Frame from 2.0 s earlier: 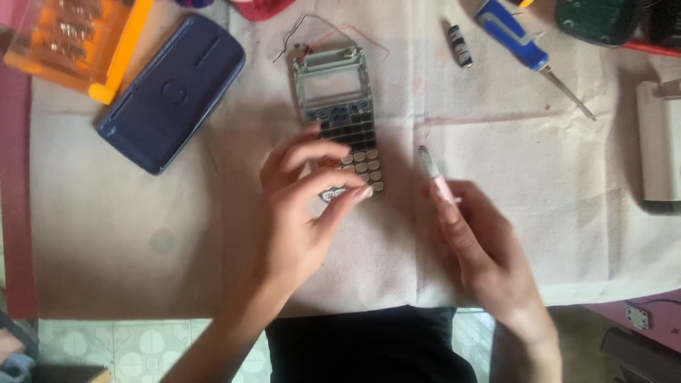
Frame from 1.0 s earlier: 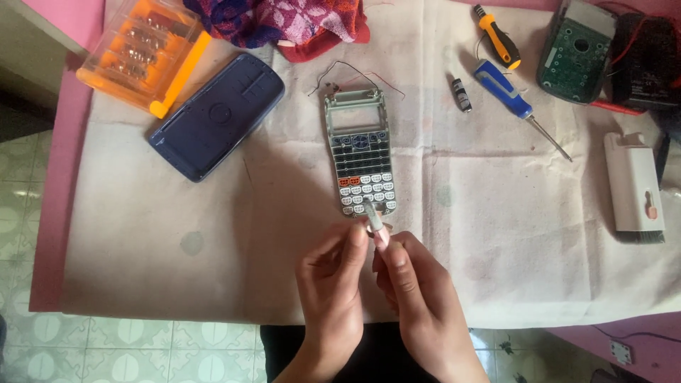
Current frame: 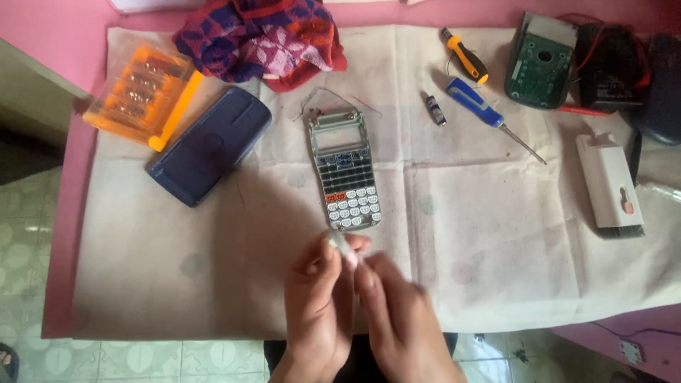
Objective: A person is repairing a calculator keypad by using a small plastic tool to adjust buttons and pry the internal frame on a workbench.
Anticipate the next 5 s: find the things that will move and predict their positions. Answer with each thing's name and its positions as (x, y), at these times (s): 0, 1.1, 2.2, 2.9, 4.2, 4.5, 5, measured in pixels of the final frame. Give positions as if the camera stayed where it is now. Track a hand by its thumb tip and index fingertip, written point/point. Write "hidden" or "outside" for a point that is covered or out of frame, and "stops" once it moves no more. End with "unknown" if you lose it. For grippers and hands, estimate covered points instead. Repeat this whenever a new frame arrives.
pink pen-shaped cleaning tool: (352, 261) (466, 236) (462, 240) (392, 225) (389, 233) (424, 240) (410, 290)
small white calculator key: (333, 242) hidden (371, 214) hidden hidden (363, 218) (363, 218)
small white calculator key: (356, 220) (356, 220) (356, 220) hidden (355, 217) (331, 232) (339, 231)
left hand: (332, 249)/(347, 243) (371, 215)/(374, 210) (369, 229)/(377, 221) (357, 226)/(362, 215) (355, 220)/(350, 215) (329, 229)/(321, 222) (337, 232)/(343, 218)
right hand: (361, 276)/(350, 280) (470, 237)/(459, 271) (465, 239)/(456, 274) (392, 229)/(381, 206) (398, 242)/(383, 215) (432, 253)/(412, 266) (406, 289)/(417, 325)

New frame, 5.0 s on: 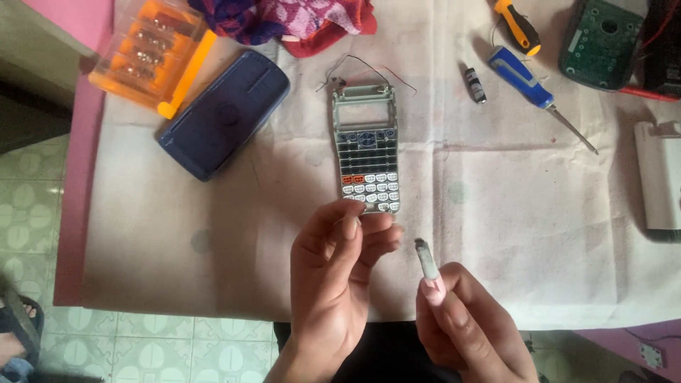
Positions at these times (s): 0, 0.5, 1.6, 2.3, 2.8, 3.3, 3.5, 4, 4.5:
pink pen-shaped cleaning tool: (434, 292) (406, 293) (359, 277) (353, 222) (493, 199) (501, 207) (498, 206) (492, 208) (488, 212)
small white calculator key: (358, 220) (375, 270) (326, 259) (214, 250) (373, 202) stops
left hand: (357, 224)/(364, 208) (375, 273)/(397, 245) (323, 264)/(346, 248) (209, 255)/(200, 249) (373, 205)/(372, 190) (373, 203)/(376, 194) (373, 205)/(373, 195) (378, 199)/(371, 200) (370, 217)/(372, 206)
right hand: (431, 291)/(439, 331) (409, 305)/(397, 319) (361, 298)/(346, 273) (357, 242)/(364, 189) (499, 205)/(496, 173) (506, 210)/(496, 191) (503, 211)/(491, 189) (495, 212)/(477, 203) (491, 218)/(469, 216)

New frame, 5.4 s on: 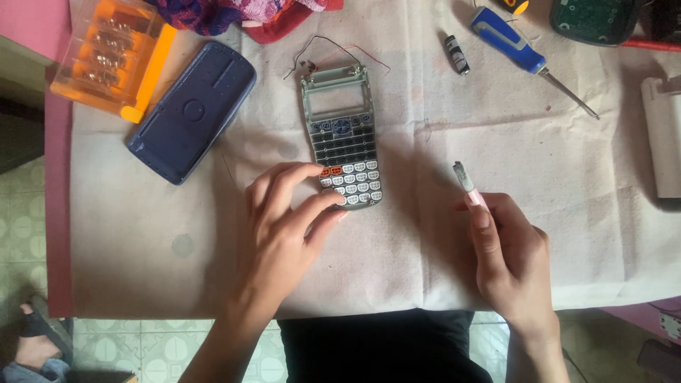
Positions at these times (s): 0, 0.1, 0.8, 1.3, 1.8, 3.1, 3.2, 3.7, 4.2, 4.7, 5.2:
pink pen-shaped cleaning tool: (476, 201) (474, 201) (473, 200) (473, 200) (483, 196) (384, 292) (416, 320) (418, 329) (412, 329) (410, 284) (407, 237)
small white calculator key: (342, 201) (342, 202) (343, 200) (343, 200) (338, 216) (302, 237) (347, 266) (360, 280) (376, 298) (365, 270) (355, 245)
left hand: (342, 210)/(337, 197) (344, 212)/(336, 195) (344, 209)/(336, 207) (345, 205)/(338, 198) (337, 218)/(332, 213) (291, 243)/(290, 226) (347, 271)/(339, 286) (375, 298)/(366, 293) (377, 297)/(372, 293) (355, 281)/(355, 266) (354, 257)/(348, 235)
right hand: (479, 210)/(459, 213) (478, 211)/(460, 214) (478, 210)/(458, 213) (479, 210)/(458, 213) (490, 207)/(465, 210) (385, 307)/(373, 296) (354, 355)/(376, 299) (373, 319)/(376, 295) (368, 315)/(381, 295) (364, 282)/(380, 298) (365, 245)/(361, 250)

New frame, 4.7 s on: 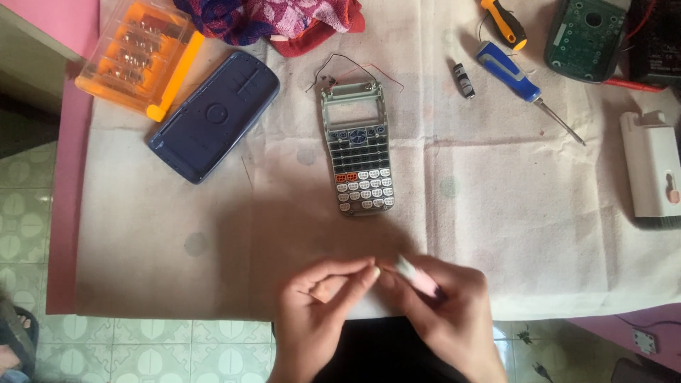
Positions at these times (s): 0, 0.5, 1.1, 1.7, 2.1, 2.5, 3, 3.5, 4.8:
pink pen-shaped cleaning tool: (424, 282) (420, 239) (472, 228) (472, 235) (469, 236) (467, 236) (458, 237) (453, 238) (448, 238)
small white calculator key: (382, 268) (373, 244) (359, 201) stops
left hand: (373, 277)/(372, 263) (374, 254)/(371, 233) (358, 205)/(359, 194) (354, 211)/(354, 199) (351, 213)/(349, 197) (342, 210)/(344, 202) (347, 215)/(341, 204) (345, 215)/(331, 212) (348, 208)/(345, 201)
right hand: (381, 279)/(394, 295) (381, 245)/(375, 250) (450, 225)/(427, 229) (448, 232)/(427, 236) (444, 234)/(424, 238) (443, 236)/(424, 241) (435, 239)/(416, 246) (431, 243)/(413, 248) (429, 245)/(411, 247)

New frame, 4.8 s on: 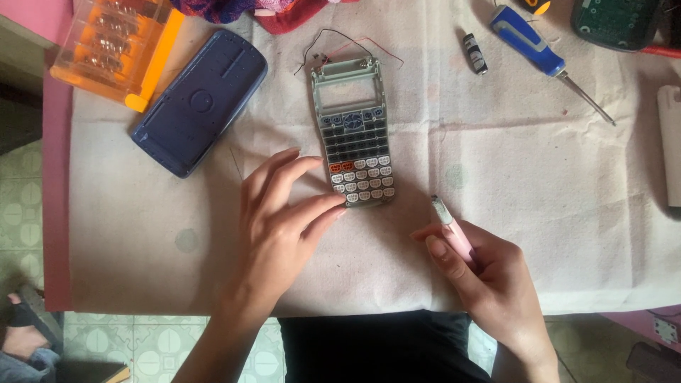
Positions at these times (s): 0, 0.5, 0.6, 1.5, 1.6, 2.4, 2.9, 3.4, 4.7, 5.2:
pink pen-shaped cleaning tool: (455, 236) (454, 237) (453, 237) (453, 237) (452, 237) (451, 236) (450, 236) (448, 228) (368, 310) (397, 265)
small white calculator key: (342, 201) hidden hidden hidden hidden (347, 204) (348, 206) (329, 221) (334, 279) (343, 234)
left hand: (345, 204)/(340, 198) (344, 209)/(339, 196) (344, 207)/(338, 197) (346, 204)/(344, 198) (345, 205)/(341, 199) (348, 207)/(336, 202) (347, 205)/(342, 201) (322, 221)/(321, 219) (338, 286)/(329, 285) (350, 233)/(339, 225)
right hand: (434, 245)/(414, 245) (432, 246)/(414, 243) (431, 245)/(414, 243) (432, 248)/(417, 244) (431, 247)/(415, 245) (431, 247)/(415, 241) (430, 248)/(414, 241) (441, 245)/(427, 219) (375, 324)/(366, 344) (422, 261)/(412, 285)

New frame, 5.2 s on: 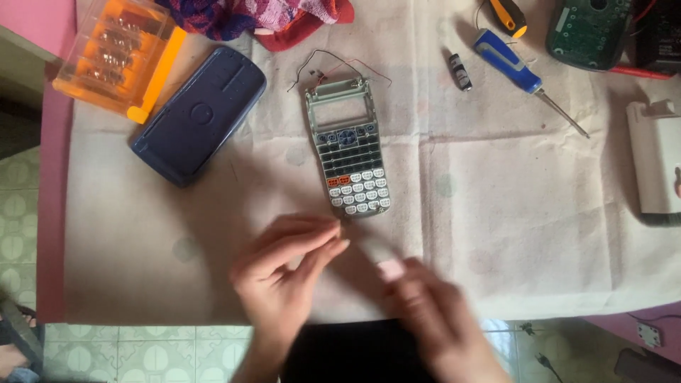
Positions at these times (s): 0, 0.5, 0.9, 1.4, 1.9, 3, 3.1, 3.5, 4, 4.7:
pink pen-shaped cleaning tool: (392, 270) (480, 232) (480, 235) (474, 240) (471, 244) (458, 246) (457, 246) (455, 248) (498, 196) (502, 220)
small white calculator key: (340, 241) (346, 210) (343, 208) (340, 210) (340, 210) (340, 210) (340, 210) (340, 210) (340, 210) hidden
left hand: (347, 240)/(337, 232) (347, 214)/(348, 199) (344, 218)/(344, 204) (340, 218)/(338, 205) (329, 226)/(338, 206) (325, 227)/(338, 211) (326, 226)/(339, 210) (326, 227)/(339, 210) (323, 226)/(337, 214) (340, 182)/(296, 142)
right hand: (415, 266)/(406, 289) (486, 233)/(463, 263) (483, 238)/(463, 267) (479, 243)/(459, 272) (476, 249)/(456, 274) (461, 250)/(449, 277) (461, 252)/(450, 277) (461, 255)/(447, 276) (500, 214)/(504, 198) (382, 184)/(391, 140)

